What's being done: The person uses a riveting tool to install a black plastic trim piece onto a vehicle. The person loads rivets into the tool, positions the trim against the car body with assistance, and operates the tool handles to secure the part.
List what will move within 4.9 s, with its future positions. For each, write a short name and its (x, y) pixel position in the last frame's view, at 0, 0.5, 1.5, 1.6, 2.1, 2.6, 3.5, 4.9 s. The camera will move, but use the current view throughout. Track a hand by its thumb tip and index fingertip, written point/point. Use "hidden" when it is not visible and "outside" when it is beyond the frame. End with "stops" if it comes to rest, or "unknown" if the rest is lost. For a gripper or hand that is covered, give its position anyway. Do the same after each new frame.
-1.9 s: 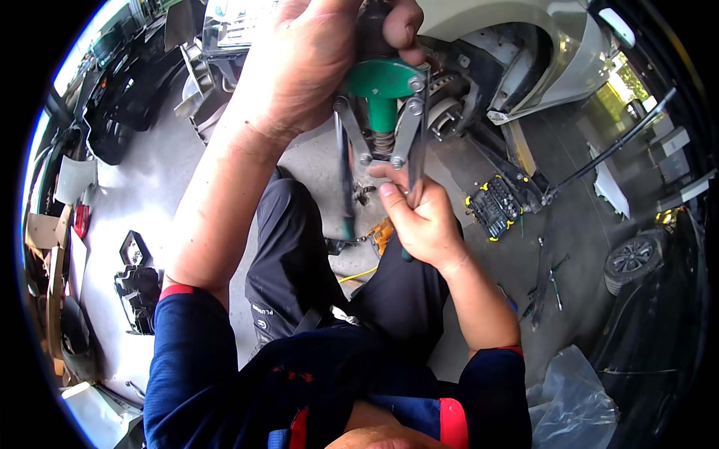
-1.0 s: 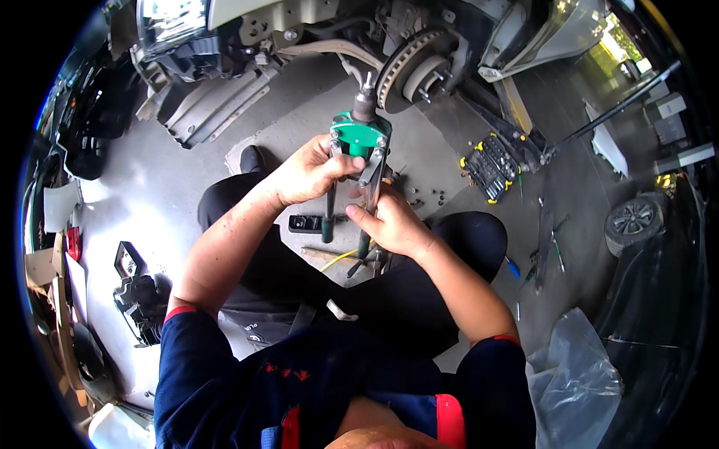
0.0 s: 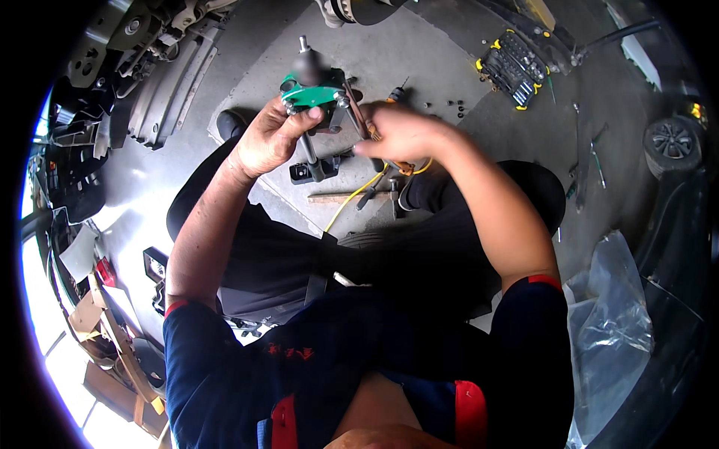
green two-handled rivet gun: (313, 98) (352, 125) (366, 121) (363, 117) (314, 66) (308, 71) (318, 56) outside
silver blind rivet: (303, 43) hidden hidden (377, 67) (291, 10) (277, 19) outside outside
left hand: (318, 111)/(332, 101) (351, 140)/(352, 141) (364, 141)/(377, 124) (361, 131)/(375, 115) (312, 92)/(309, 60) (300, 124)/(279, 82) (307, 123)/(286, 56) (255, 112)/(251, 50)
right hand: (359, 148)/(363, 129) (360, 90)/(350, 92) (383, 73)/(375, 74) (390, 61)/(367, 59) (368, 110)/(360, 123) (408, 69)/(396, 78) (370, 89)/(362, 99) (472, 0)/(455, 38)

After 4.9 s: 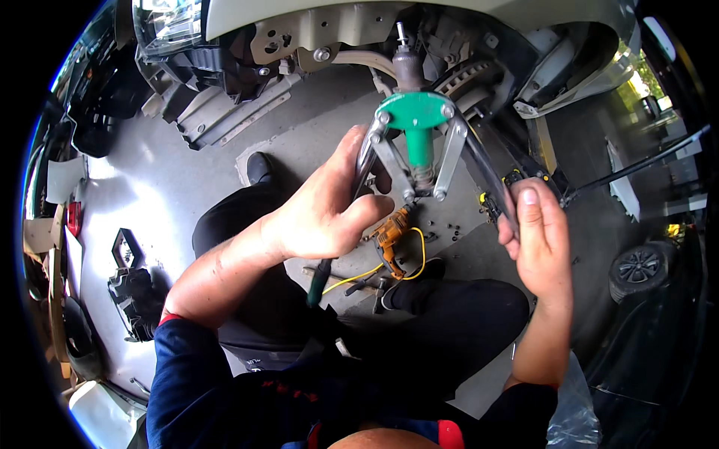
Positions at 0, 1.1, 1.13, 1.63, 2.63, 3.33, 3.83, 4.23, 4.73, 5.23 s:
green two-handled rivet gun: (417, 113) (437, 57) (439, 55) (437, 47) (444, 42) (433, 47) (425, 64) (427, 57) stops
silver blind rivet: (401, 33) (379, 21) (384, 22) hidden hidden hidden hidden hidden hidden hidden
left hand: (382, 200)/(388, 149) (475, 185)/(482, 154) (479, 183)/(486, 154) (456, 301)/(476, 306) (546, 309)/(563, 318) (570, 290)/(590, 305) (419, 287)/(434, 295) (517, 297)/(541, 306) (427, 289)/(444, 297) (398, 290)/(417, 305)
right hand: (528, 188)/(507, 204) (637, 72)/(640, 77) (638, 57)/(641, 61) outside/(629, 12) (618, 81)/(620, 109) (580, 104)/(575, 156) (583, 65)/(597, 98) (551, 125)/(536, 178) (576, 49)/(588, 84) (578, 58)/(591, 69)

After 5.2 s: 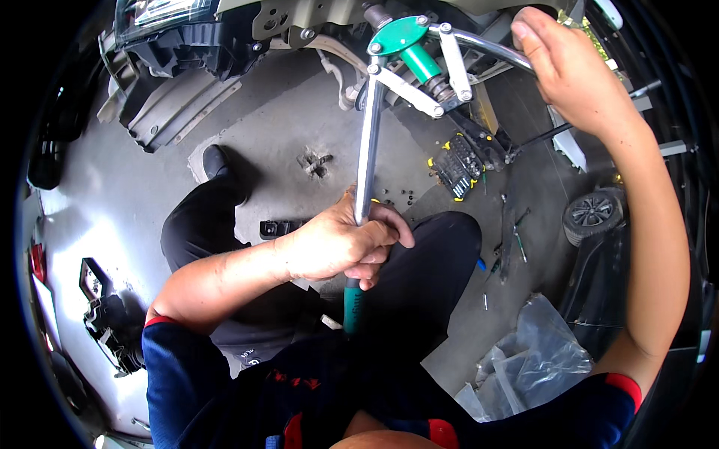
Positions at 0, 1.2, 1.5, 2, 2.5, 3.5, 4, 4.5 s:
green two-handled rivet gun: (400, 37) (412, 48) (427, 50) (454, 92) (387, 181) (344, 243) (340, 240) (338, 239)
silver blind rivet: hidden (368, 8) (375, 12) (461, 2) (454, 37) (441, 140) (415, 158) (416, 169)
left hand: (389, 234)/(407, 245) (391, 38)/(428, 49) (413, 46)/(453, 56) (473, 98)/(466, 75) (461, 237)/(372, 147) (349, 271)/(321, 213) (346, 268)/(318, 212) (342, 263)/(314, 208)
right hand: (519, 34)/(529, 41) (501, 73)/(500, 103) (521, 84)/(519, 110) (517, 144)/(503, 145) (449, 251)/(423, 256) (463, 112)/(436, 125) (434, 127)/(414, 138) (429, 138)/(420, 152)

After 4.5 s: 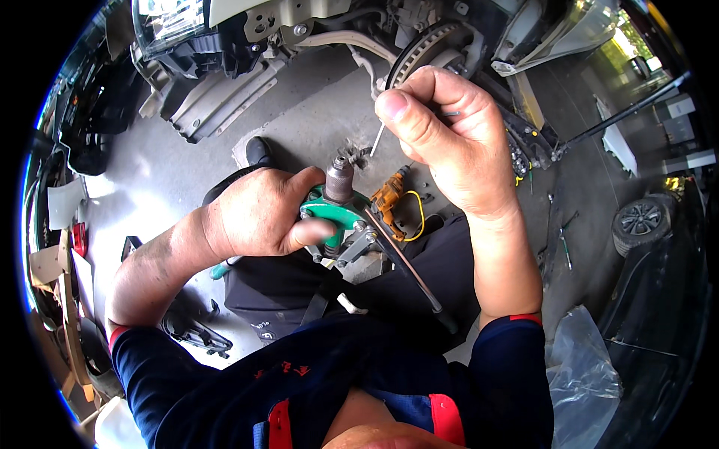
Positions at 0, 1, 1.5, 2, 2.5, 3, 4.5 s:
green two-handled rivet gun: (335, 217) (335, 215) (338, 198) (343, 186) (344, 187) (339, 189) (332, 166)
silver blind rivet: (379, 137) (358, 129) (350, 126) (360, 110) (376, 110) (372, 112) (315, 82)
left hand: (331, 239)/(318, 188) (328, 239)/(317, 187) (338, 218)/(327, 188) (347, 215)/(346, 200) (344, 217)/(343, 201) (342, 220)/(340, 204) (304, 228)/(302, 167)
right hand: (382, 103)/(388, 122) (332, 148)/(337, 157) (343, 154)/(327, 154) (338, 147)/(353, 150) (369, 147)/(335, 132) (368, 178)/(330, 148) (436, 205)/(427, 195)

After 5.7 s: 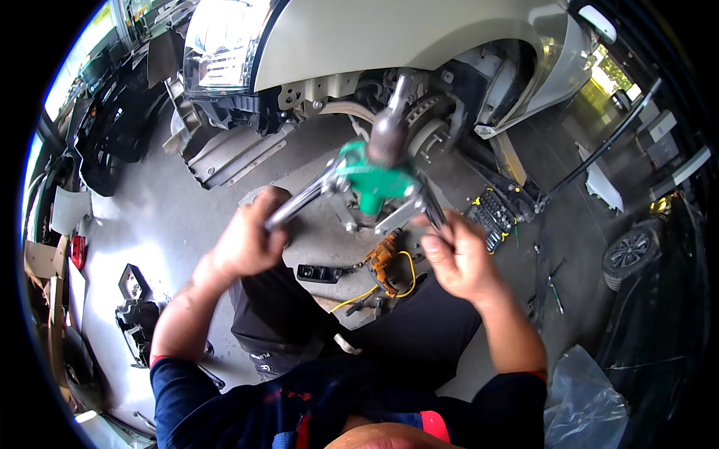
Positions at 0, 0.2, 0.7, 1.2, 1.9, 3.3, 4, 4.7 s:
green two-handled rivet gun: (376, 180) (365, 200) (375, 183) (377, 189) (369, 198) (364, 134) (376, 125) (392, 190)
silver blind rivet: (399, 92) (382, 136) (393, 114) (392, 123) (383, 129) hidden hidden (414, 127)
left hand: (280, 232)/(292, 210) (267, 227)/(277, 210) (270, 221)/(279, 203) (369, 121)/(385, 112) (387, 135)/(382, 147) (372, 41)/(377, 59) (397, 50)/(400, 65) (407, 129)/(415, 145)
right hand: (417, 241)/(417, 229) (413, 251)/(419, 240) (425, 241)/(429, 233) (425, 240)/(429, 228) (426, 242)/(427, 230) (385, 196)/(381, 191) (417, 193)/(415, 184) (432, 241)/(431, 232)

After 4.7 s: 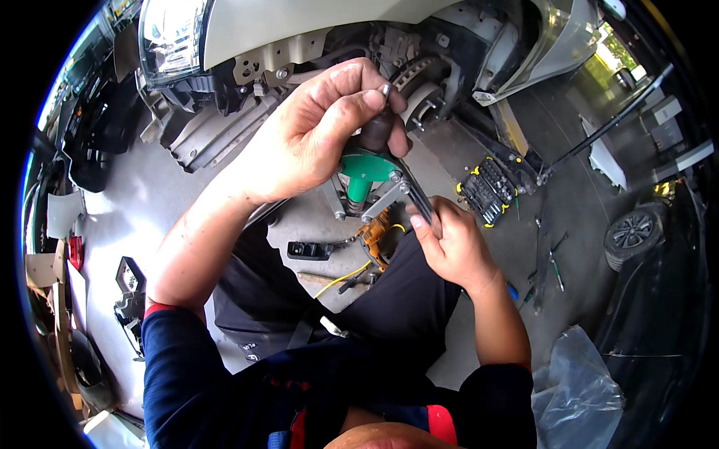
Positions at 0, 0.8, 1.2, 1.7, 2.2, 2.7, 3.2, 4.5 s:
green two-handled rivet gun: (367, 168) (333, 213) (342, 205) (364, 193) (372, 197) (378, 196) (380, 197) (342, 164)
silver blind rivet: (385, 91) (334, 155) (349, 128) (380, 140) (392, 140) (395, 137) (396, 139) (352, 101)
left hand: (376, 93)/(390, 113) (347, 220)/(337, 164) (363, 211)/(352, 151) (366, 222)/(367, 162) (369, 222)/(374, 208) (375, 193)/(387, 171) (374, 186)/(390, 171) (322, 140)/(340, 121)
right hand: (421, 224)/(419, 213) (384, 185)/(393, 180) (334, 148)/(348, 161) (362, 156)/(375, 169) (392, 157)/(373, 165) (395, 161)/(382, 150) (405, 154)/(377, 149) (374, 237)/(352, 204)

